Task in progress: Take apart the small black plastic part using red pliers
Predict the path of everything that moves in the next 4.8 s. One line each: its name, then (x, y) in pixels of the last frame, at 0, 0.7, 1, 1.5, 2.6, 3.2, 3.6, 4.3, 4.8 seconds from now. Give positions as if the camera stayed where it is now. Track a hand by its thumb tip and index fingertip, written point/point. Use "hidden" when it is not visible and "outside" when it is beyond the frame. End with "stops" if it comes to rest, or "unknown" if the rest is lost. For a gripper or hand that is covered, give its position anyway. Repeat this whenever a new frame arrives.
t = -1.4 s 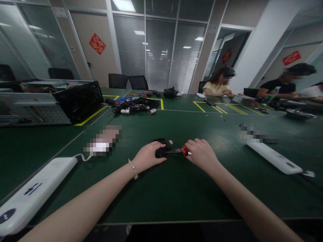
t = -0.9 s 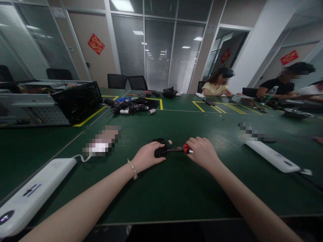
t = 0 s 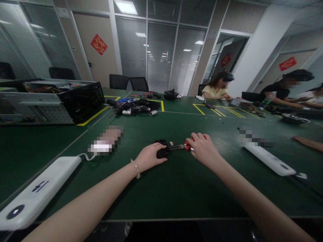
right hand: (192, 148)/(188, 141) (189, 148)/(186, 143) (187, 147)/(185, 144) (186, 144)/(184, 143) (184, 142)/(184, 141) (189, 139)/(189, 137) (189, 147)/(189, 142) (187, 149)/(187, 144) (194, 142)/(195, 140)

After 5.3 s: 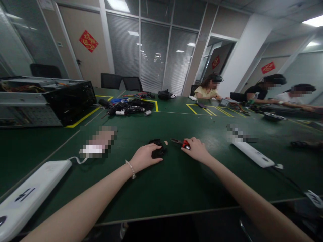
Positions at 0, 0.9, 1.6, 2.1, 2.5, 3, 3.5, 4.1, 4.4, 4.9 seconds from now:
red-handled pliers: (185, 144) (186, 145) (186, 145) (186, 145) (183, 144) (185, 145) (187, 146) (185, 139) (176, 149) (171, 151)
right hand: (182, 148)/(185, 140) (166, 155)/(164, 153) (177, 145)/(177, 146) (176, 146)/(174, 144) (181, 144)/(180, 137) (184, 149)/(186, 139) (190, 150)/(189, 144) (183, 142)/(182, 138) (180, 151)/(175, 145) (176, 153)/(171, 147)

